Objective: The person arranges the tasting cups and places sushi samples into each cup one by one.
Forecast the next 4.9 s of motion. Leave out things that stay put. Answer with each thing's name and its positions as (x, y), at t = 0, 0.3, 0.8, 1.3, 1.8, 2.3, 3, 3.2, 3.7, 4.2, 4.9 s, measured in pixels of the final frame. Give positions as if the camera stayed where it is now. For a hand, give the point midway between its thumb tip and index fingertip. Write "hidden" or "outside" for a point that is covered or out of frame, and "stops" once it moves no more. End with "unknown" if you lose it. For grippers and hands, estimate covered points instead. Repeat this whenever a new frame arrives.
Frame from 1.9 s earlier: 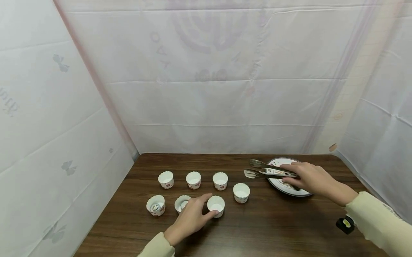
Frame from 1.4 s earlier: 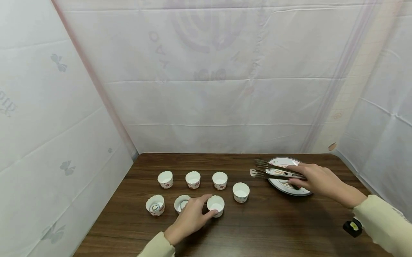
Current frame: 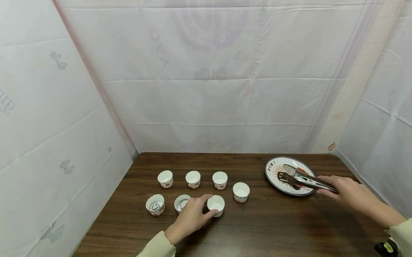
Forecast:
metal tongs: (309, 181) (311, 181) (315, 184) (318, 186) stops
right hand: (312, 185) (316, 186) (322, 190) (324, 194) (324, 195) (324, 194) (324, 193) (323, 194) (325, 192) (324, 189) (323, 193)

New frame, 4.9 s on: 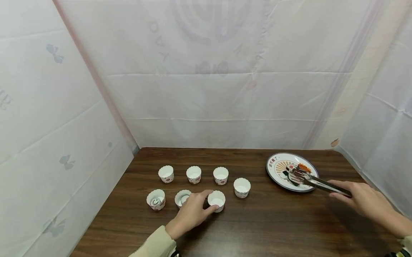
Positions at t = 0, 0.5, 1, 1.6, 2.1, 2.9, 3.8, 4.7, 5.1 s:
metal tongs: (319, 183) (319, 184) (318, 184) (318, 182) (317, 179) (301, 167) (267, 170) (244, 184) (241, 188)
red-topped sushi piece: (295, 179) (295, 179) (296, 178) (295, 178) (293, 175) (278, 167) (245, 174) (223, 189) (221, 193)
right hand: (325, 189) (325, 190) (325, 190) (325, 188) (323, 183) (309, 170) (274, 174) (249, 186) (245, 190)

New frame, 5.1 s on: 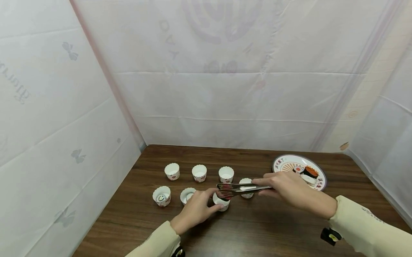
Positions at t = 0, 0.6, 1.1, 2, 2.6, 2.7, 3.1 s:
metal tongs: (246, 188) (246, 189) (246, 188) (253, 185) (264, 182) (266, 181) (272, 177)
red-topped sushi piece: (225, 192) (225, 194) (222, 202) stops
left hand: (218, 202) (217, 201) (217, 199) (216, 198) (216, 198) (216, 198) (212, 189)
right hand: (250, 190) (250, 192) (250, 192) (257, 188) (268, 185) (270, 184) (276, 180)

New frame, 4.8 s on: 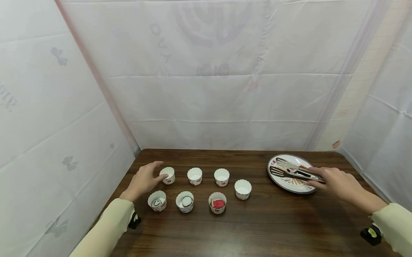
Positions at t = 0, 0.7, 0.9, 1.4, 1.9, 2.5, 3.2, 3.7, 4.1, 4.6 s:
metal tongs: (297, 173) (305, 179) (306, 179) (310, 181) (310, 181) (310, 181) (299, 169) (283, 159) (263, 157) (246, 157)
small seaweed sushi roll: hidden (290, 172) (290, 172) (290, 171) (290, 172) (289, 172) (281, 164) (265, 155) (245, 155) (228, 156)
right hand: (302, 177) (308, 183) (309, 184) (311, 186) (312, 186) (311, 186) (304, 172) (288, 162) (267, 160) (249, 159)

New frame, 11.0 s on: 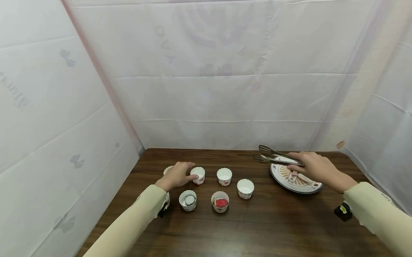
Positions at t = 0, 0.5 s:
metal tongs: (281, 158) (299, 162)
right hand: (283, 162) (302, 165)

